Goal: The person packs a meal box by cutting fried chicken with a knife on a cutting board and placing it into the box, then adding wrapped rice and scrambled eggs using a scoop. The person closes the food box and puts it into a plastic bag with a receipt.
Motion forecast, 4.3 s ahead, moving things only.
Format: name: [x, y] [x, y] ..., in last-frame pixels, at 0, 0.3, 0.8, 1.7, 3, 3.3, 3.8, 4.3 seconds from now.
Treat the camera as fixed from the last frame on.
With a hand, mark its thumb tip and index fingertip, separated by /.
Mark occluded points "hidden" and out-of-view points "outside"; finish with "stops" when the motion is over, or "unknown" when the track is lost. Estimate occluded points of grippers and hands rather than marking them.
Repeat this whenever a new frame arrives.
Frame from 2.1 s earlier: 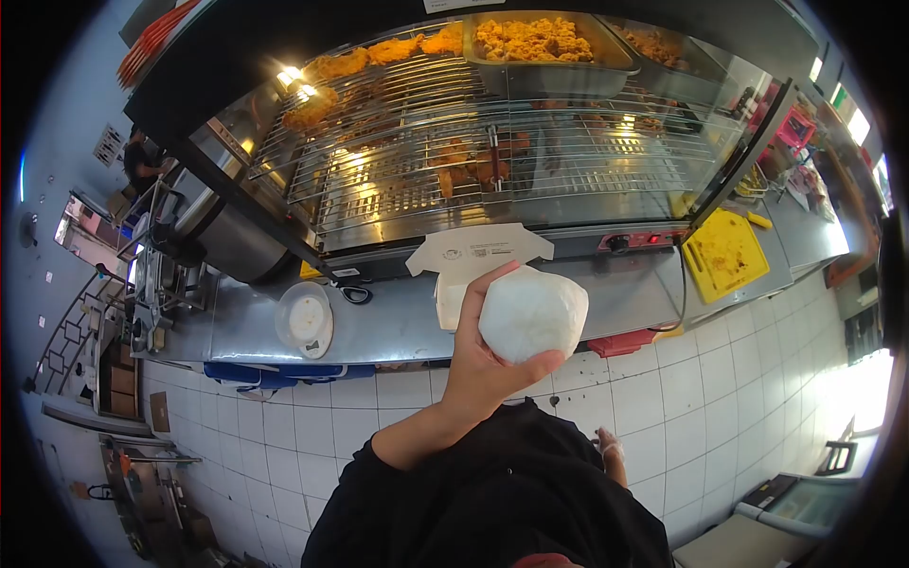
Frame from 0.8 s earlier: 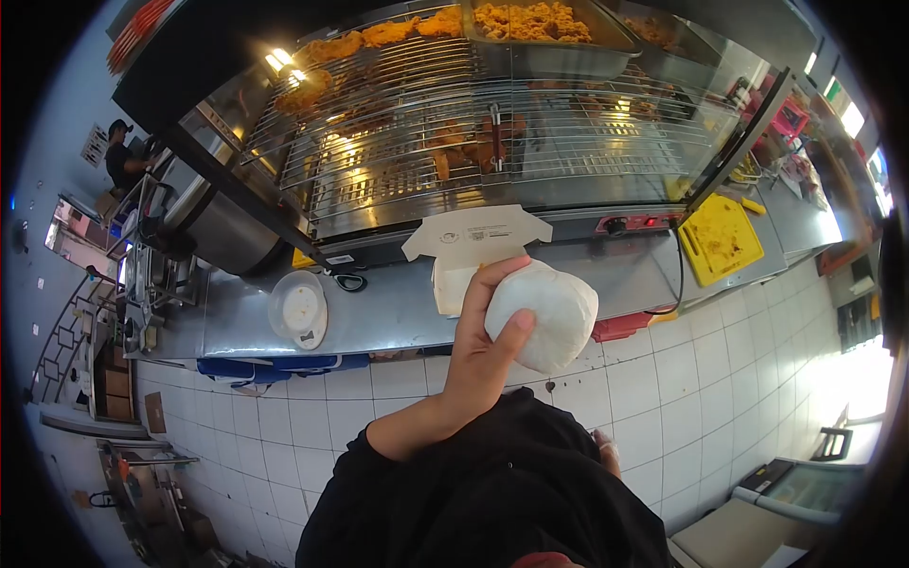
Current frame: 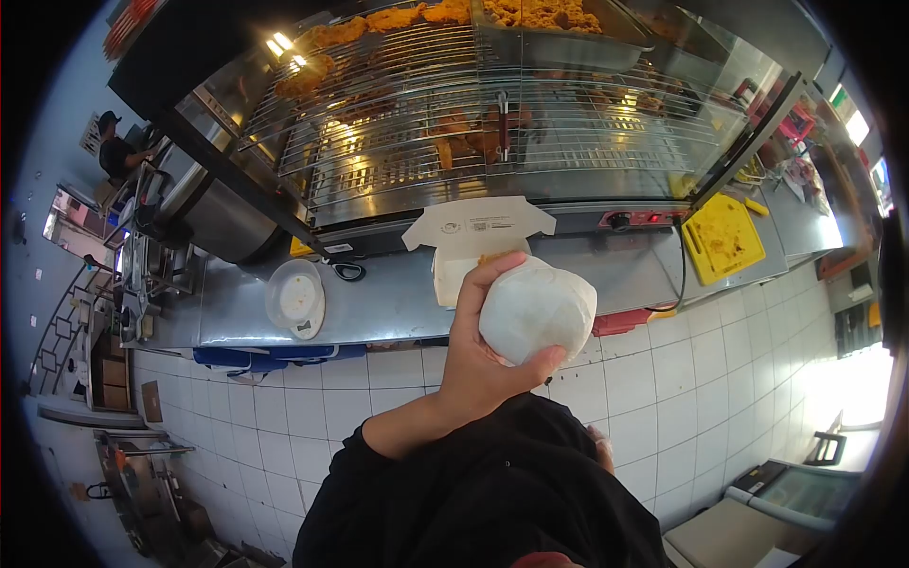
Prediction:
white paper-wrapped rice ball: [537, 312] [547, 326] [540, 441] [461, 274] [469, 282] stops
white paper receipt: hidden hidden hidden hidden [630, 152] [497, 124] [261, 198] [381, 273]
left hand: [561, 359]/[519, 257] [567, 385]/[522, 272] [557, 498]/[481, 382] [463, 289]/[464, 257] [588, 138]/[596, 107] [494, 127]/[472, 87] [315, 164]/[266, 157] [418, 275]/[398, 260]
right hand: [587, 428]/[584, 431] [588, 430]/[585, 433] [588, 428]/[586, 428] [618, 420]/[611, 421] [618, 425]/[612, 427] [620, 418]/[608, 417] [658, 369]/[659, 363] [709, 267]/[708, 261]

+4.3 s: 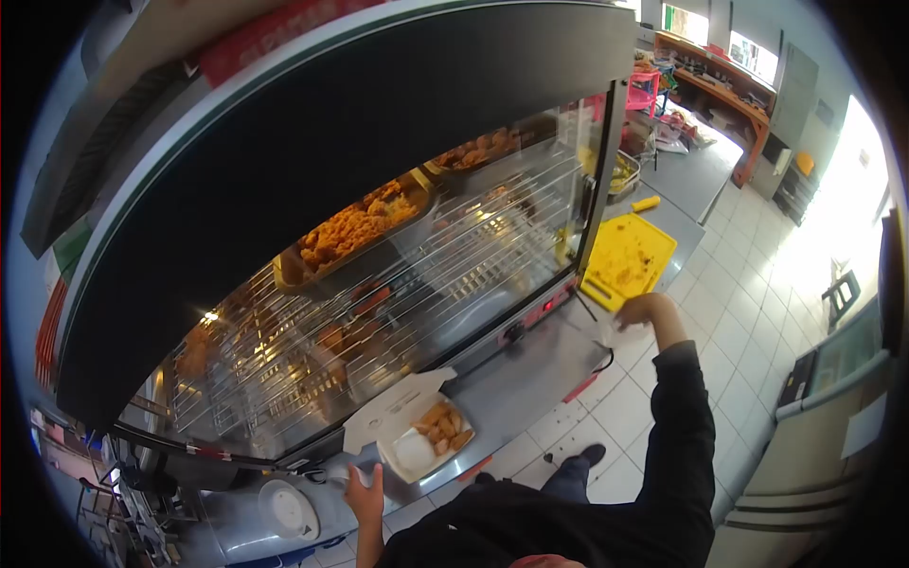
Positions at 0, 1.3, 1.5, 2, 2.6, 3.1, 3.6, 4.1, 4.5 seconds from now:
white paper-wrapped rice ball: [413, 450] [684, 265] [680, 221] [668, 165] stops
orange and white cardboard meal box: [422, 433] [710, 243] [696, 199] [674, 131] stops
white paper receipt: [338, 477] hidden hidden [643, 202] [665, 167] [620, 184] [598, 185] stops
yellow-handled knife: [638, 207] [638, 207] [638, 207] [624, 205] [619, 226] [614, 239] stops
metal serving scoop: hidden [603, 176] [603, 176] [603, 176] [603, 176] [599, 169] [588, 166] [609, 180] [585, 168]
left hand: [367, 468]/[346, 460] [681, 243]/[675, 239] [678, 203]/[672, 201] [654, 198]/[649, 207] [668, 173]/[657, 159] [633, 176]/[613, 176] [626, 178]/[594, 178] stops
right hand: [619, 318]/[617, 309] [731, 261]/[732, 251] [721, 210]/[719, 205] [654, 202]/[643, 191] [653, 192]/[642, 185] [612, 162]/[611, 163] [606, 165]/[601, 162] [626, 173]/[620, 172] [603, 169]/[598, 166]

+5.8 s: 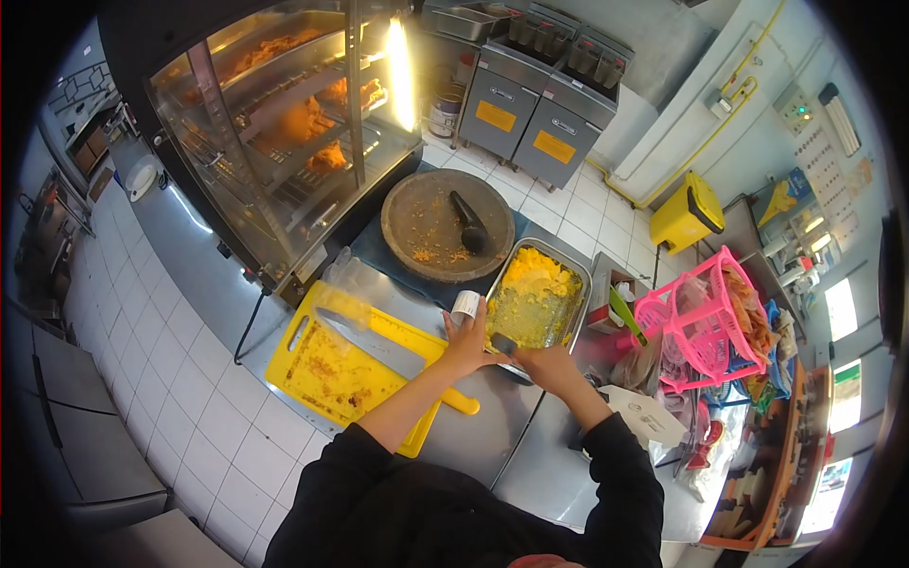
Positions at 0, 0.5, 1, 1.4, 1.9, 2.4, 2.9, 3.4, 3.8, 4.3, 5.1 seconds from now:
white paper receipt: [466, 304] [466, 303] [466, 303] [466, 302] [467, 301] [446, 303] [422, 383] [465, 434] [501, 472] [544, 513] [731, 488]
metal serving scoop: [504, 344] [501, 334] [495, 337] [504, 345] [516, 331] [630, 460] [619, 461] [533, 340] [527, 316] stops
portion of scrambled eggs: hidden [494, 332] [500, 331] [504, 331] [510, 329] [624, 455] [604, 457] stops
right hand: [523, 363]/[521, 361] [518, 340]/[516, 348] [512, 358]/[512, 355] [528, 364]/[524, 358] [544, 345]/[535, 353] [629, 482]/[632, 478] [615, 490]/[620, 481] [554, 383]/[551, 372] [584, 417]/[596, 396] [704, 388]/[709, 380] [739, 395]/[739, 390]

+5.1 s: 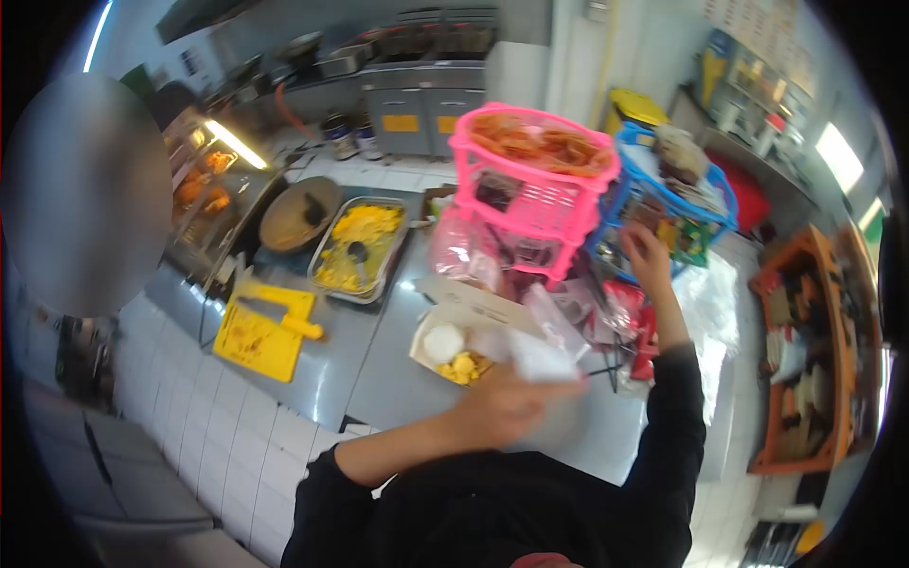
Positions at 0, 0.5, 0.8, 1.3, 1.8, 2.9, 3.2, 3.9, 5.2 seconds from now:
white paper receipt: [540, 358] [720, 533] [645, 523] [647, 493] [537, 402] [533, 392] [532, 388] [532, 388] [547, 386]
orange sauce packet: hidden hidden hidden [684, 182] [497, 336] [442, 349] [442, 349] [442, 349] hidden
thin black pen: hidden [585, 376] [585, 376] [585, 376] hidden [591, 398] [561, 412] [567, 415] [580, 404]
left hand: [534, 419]/[555, 379] outside/[664, 560] [603, 541]/[617, 533] [598, 525]/[594, 516] [555, 437]/[569, 428] [542, 430]/[532, 376] [541, 426]/[529, 373] [539, 425]/[529, 373] [467, 347]/[471, 319]
right hand: [622, 246]/[622, 240] [745, 199]/[748, 190] [743, 183]/[744, 180] [680, 180]/[680, 180] [520, 314]/[509, 298] [587, 386]/[571, 384] [547, 397]/[543, 402] [543, 403]/[545, 407] [565, 399]/[558, 374]

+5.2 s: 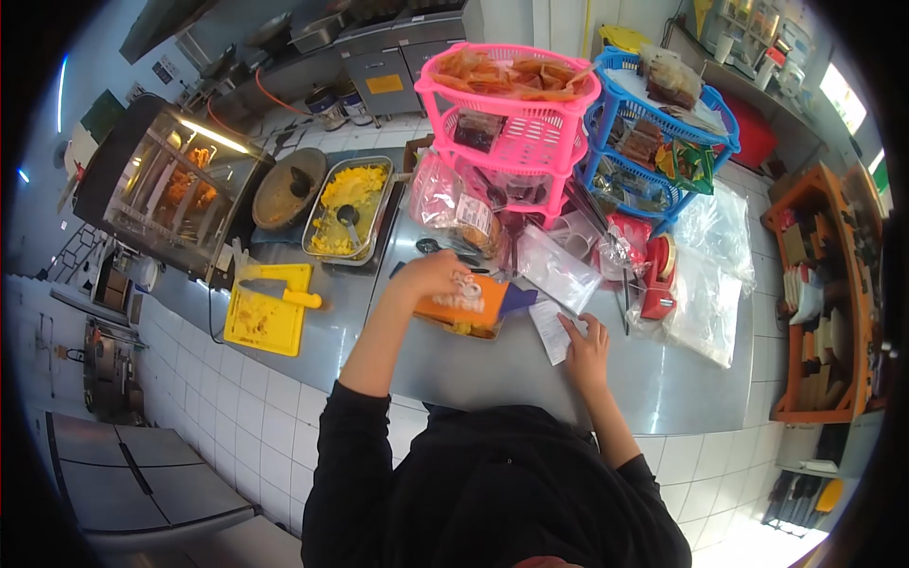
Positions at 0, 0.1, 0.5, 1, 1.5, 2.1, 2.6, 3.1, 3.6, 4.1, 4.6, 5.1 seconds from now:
orange and white cardboard meal box: [462, 302] [461, 303] [450, 314] [457, 334] [473, 347] [476, 346] [474, 339] [470, 336] [475, 338] [485, 344] [485, 348] [488, 352]
white paper receipt: [552, 331] [544, 326] [566, 314] stops
left hand: [462, 297]/[465, 266] [460, 305]/[452, 257] [432, 329]/[404, 307] [428, 335]/[408, 321] [420, 332]/[433, 330] [438, 347]/[429, 338] [436, 345]/[435, 331] [427, 339]/[438, 333] [429, 338]/[431, 334] [463, 362]/[453, 313] [467, 386]/[484, 345] [453, 390]/[481, 364]
right hand: [572, 343]/[561, 318] [552, 339]/[551, 309] [471, 313]/[496, 276] [477, 340]/[497, 308] [503, 321]/[522, 295] [494, 359]/[505, 317] [515, 351]/[503, 329] [507, 356]/[522, 306] [504, 347]/[521, 310] [508, 381]/[488, 340] [508, 385]/[486, 367] [653, 298]/[659, 289]

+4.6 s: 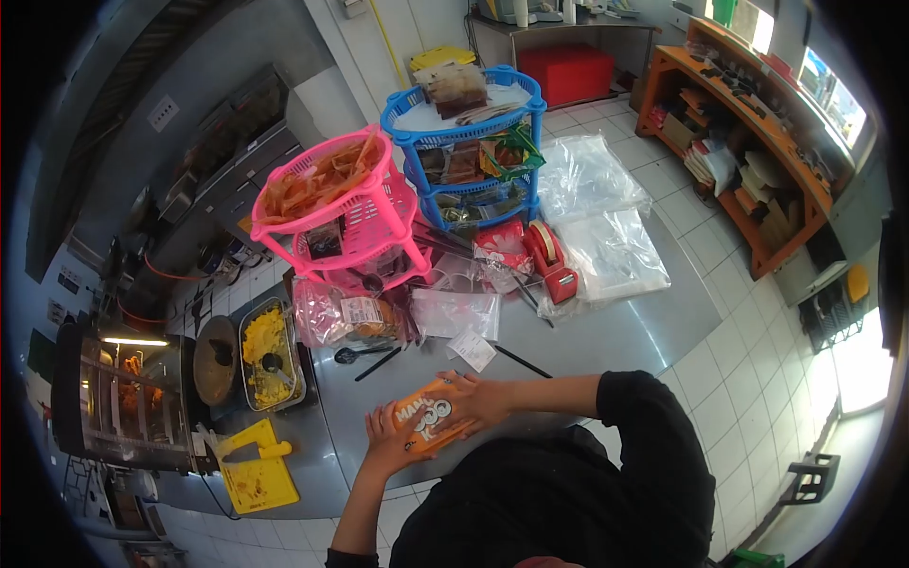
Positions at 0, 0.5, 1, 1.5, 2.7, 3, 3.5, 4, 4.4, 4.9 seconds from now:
orange and white cardboard meal box: [429, 416] [434, 418] [441, 411] [445, 370] [432, 377] [393, 400] [385, 403] [379, 414] stops
clear plastic bag: [612, 256] [612, 256] [612, 256] [612, 256] [612, 256] [620, 262] [615, 262] [640, 225] [630, 271] [451, 372]
left hand: [435, 454]/[427, 414] [425, 463]/[433, 431] [441, 453]/[442, 418] [470, 398]/[473, 363] [457, 391]/[447, 365] [410, 400]/[397, 387] [398, 404]/[384, 388] [525, 416]/[536, 400] [534, 420]/[529, 415] [470, 407]/[453, 370]
right hand: [465, 435]/[437, 432] [545, 287]/[546, 276] [573, 287]/[566, 292] [545, 334]/[544, 337] [595, 252]/[593, 250] [624, 265]/[625, 264] [626, 252]/[629, 250] [663, 146]/[669, 148] [658, 191]/[667, 192] [448, 353]/[445, 346]

